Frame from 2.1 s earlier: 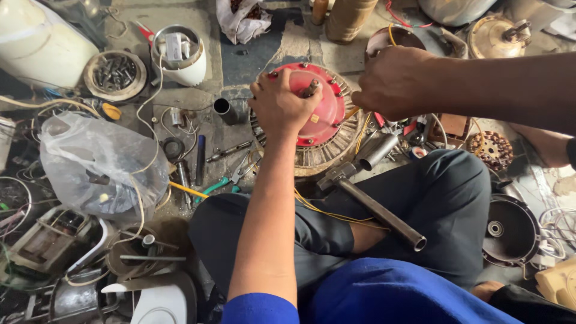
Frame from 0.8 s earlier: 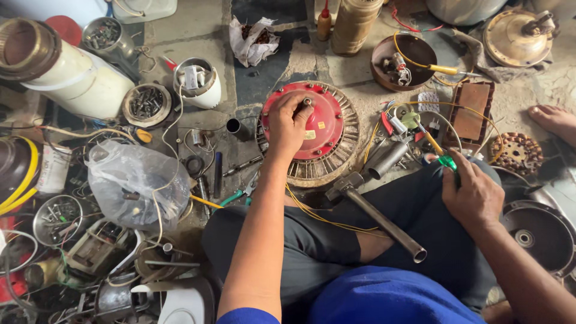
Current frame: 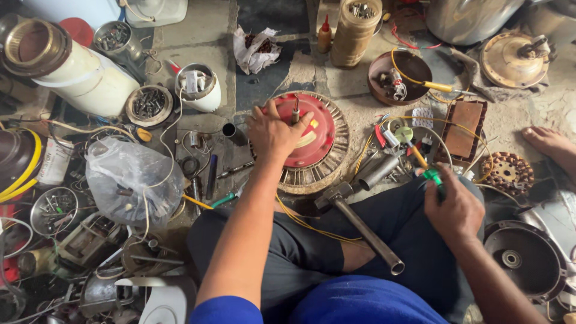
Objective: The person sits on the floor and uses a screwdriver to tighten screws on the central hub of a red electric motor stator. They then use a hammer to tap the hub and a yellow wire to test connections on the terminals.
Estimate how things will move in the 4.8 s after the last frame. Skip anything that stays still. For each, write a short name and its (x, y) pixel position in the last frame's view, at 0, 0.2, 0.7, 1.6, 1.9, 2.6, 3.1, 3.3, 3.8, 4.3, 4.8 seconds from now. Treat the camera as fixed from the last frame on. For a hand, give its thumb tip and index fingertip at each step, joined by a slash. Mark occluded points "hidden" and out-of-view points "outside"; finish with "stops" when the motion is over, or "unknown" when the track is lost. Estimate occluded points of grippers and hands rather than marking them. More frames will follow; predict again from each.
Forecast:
green-handled screwdriver with yellow shaft: (429, 171) (422, 158) (334, 138) (325, 145) (324, 145) (312, 141) (312, 140) (314, 140) (306, 142) (310, 145) (310, 152)
red fan motor housing with shaft: (297, 129) (296, 129) (290, 131) (291, 132) (292, 131) (286, 132) stops
left hand: (311, 119)/(275, 102) (308, 116)/(273, 94) (303, 118)/(266, 99) (304, 120)/(268, 101) (304, 119)/(269, 100) (301, 118)/(264, 100) (300, 118)/(263, 99) (300, 118)/(264, 100) (294, 119)/(258, 101) stops
right hand: (431, 183)/(441, 166) (431, 168)/(438, 158) (344, 134)/(352, 113) (333, 143)/(335, 133) (331, 148)/(330, 135) (316, 143)/(307, 128) (339, 141)/(308, 134) (342, 141)/(324, 135) (321, 148)/(310, 143) (332, 143)/(308, 143) (325, 154)/(321, 148)

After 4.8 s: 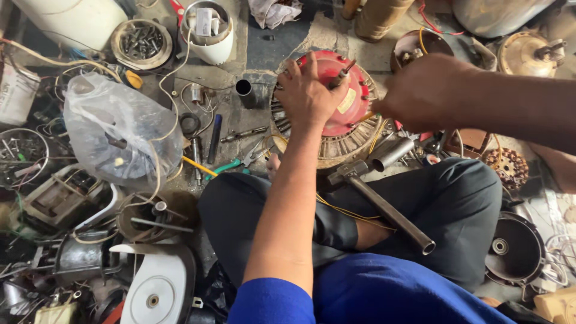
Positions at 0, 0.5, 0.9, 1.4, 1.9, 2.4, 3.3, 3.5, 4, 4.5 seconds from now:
green-handled screwdriver with yellow shaft: (373, 112) (373, 115) (374, 111) (403, 132) (427, 149) (447, 165) (456, 155) (457, 155) (461, 152) (463, 151)
red fan motor housing with shaft: (330, 93) (330, 92) (331, 90) (333, 90) (333, 89) (338, 85) (343, 86) (350, 85) (329, 89) (340, 89)
left hand: (345, 79)/(306, 52) (348, 77)/(310, 42) (348, 77)/(314, 42) (352, 77)/(318, 43) (350, 75)/(316, 44) (351, 74)/(351, 60) (358, 70)/(343, 65) (359, 69)/(353, 60) (288, 77)/(275, 69) (318, 114)/(303, 102)
right hand: (395, 117)/(385, 111) (401, 117)/(399, 105) (385, 113)/(389, 105) (391, 115)/(403, 112) (381, 107)/(401, 99) (457, 164)/(444, 176) (470, 156)/(447, 156) (470, 156)/(448, 156) (472, 155)/(452, 154) (470, 157)/(454, 155)

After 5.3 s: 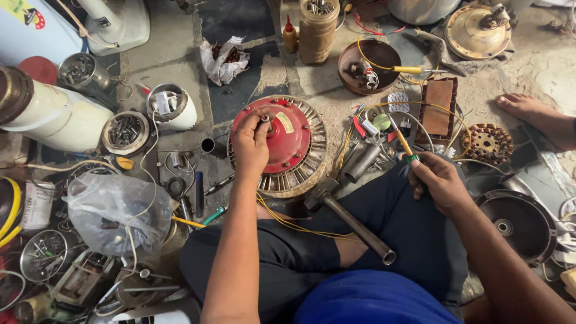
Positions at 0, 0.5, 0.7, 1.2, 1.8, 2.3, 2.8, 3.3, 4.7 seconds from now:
green-handled screwdriver with yellow shaft: (410, 156) (410, 158) (410, 156) (410, 155) (412, 152) (411, 146) (410, 146) (377, 147) (301, 128)
left hand: (267, 123)/(267, 110) (265, 122)/(267, 115) (268, 119)/(261, 113) (275, 118)/(262, 115) (274, 116)/(265, 111) (270, 111)/(267, 102) (283, 119)/(250, 92) (285, 114)/(246, 92) (283, 114)/(247, 99)
right hand: (414, 162)/(404, 159) (414, 164)/(406, 160) (413, 162)/(404, 159) (414, 161)/(406, 156) (412, 158)/(405, 154) (412, 154)/(405, 152) (413, 155)/(406, 153) (393, 158)/(396, 134) (304, 126)/(304, 101)

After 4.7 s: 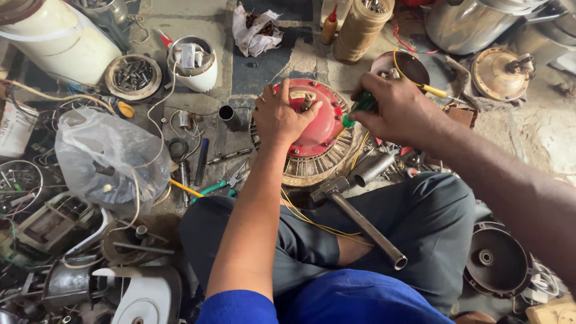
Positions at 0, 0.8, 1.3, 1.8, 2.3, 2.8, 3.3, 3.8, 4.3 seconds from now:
green-handled screwdriver with yellow shaft: (349, 121) (343, 135) (349, 136) (436, 175) (439, 171) (428, 165) (373, 136) (363, 141) (346, 138)
left hand: (319, 105)/(287, 79) (314, 105)/(272, 70) (315, 103)/(275, 71) (311, 104)/(307, 94) (319, 103)/(297, 81) (318, 105)/(275, 75) (315, 103)/(281, 85) stops
right hand: (354, 119)/(361, 94) (363, 136)/(363, 125) (355, 146)/(364, 134) (440, 178)/(432, 184) (447, 179)/(437, 171) (433, 176)/(436, 163) (379, 143)/(374, 132) (371, 148)/(385, 143) (362, 147)/(378, 137)

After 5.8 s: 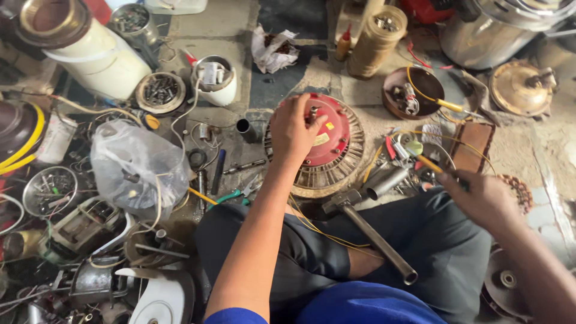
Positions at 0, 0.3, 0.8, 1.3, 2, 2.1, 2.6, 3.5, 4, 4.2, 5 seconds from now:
green-handled screwdriver with yellow shaft: (443, 173) (442, 192) (438, 190) (439, 190) (440, 192) (453, 189) (448, 178) (365, 149) (362, 147) stops
left hand: (328, 114)/(305, 95) (326, 116)/(314, 113) (327, 114)/(321, 103) (310, 108)/(311, 109) (319, 112)/(316, 104) (323, 115)/(307, 96) (325, 131)/(289, 98) stops
right hand: (440, 178)/(450, 183) (446, 198)/(438, 208) (444, 195)/(435, 200) (444, 194)/(434, 202) (447, 194)/(437, 201) (468, 190)/(452, 193) (450, 200)/(459, 180) (361, 143)/(385, 134) (356, 140)/(384, 133) (356, 140)/(381, 131) (353, 141)/(373, 129)

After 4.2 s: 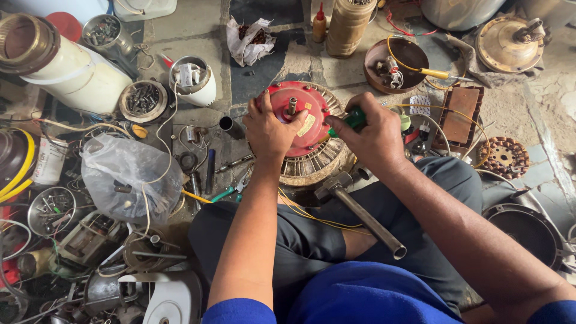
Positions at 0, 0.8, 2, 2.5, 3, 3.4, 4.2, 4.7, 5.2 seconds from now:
green-handled screwdriver with yellow shaft: (337, 130) (332, 130) (326, 133) (321, 134) hidden hidden (396, 127) (397, 133) (358, 133)
left hand: (306, 114)/(264, 92) (306, 115)/(263, 92) (304, 106)/(262, 90) (304, 108)/(261, 89) (304, 108)/(262, 91) (306, 105)/(262, 88) (298, 106)/(295, 97) (304, 106)/(280, 95) (303, 107)/(260, 101)
right hand: (328, 123)/(352, 110) (324, 124)/(343, 110) (352, 134)/(331, 129) (342, 129)/(346, 120) (337, 142)/(344, 138) (339, 134)/(344, 129) (391, 135)/(407, 129) (394, 143)/(404, 134) (361, 139)/(361, 130)

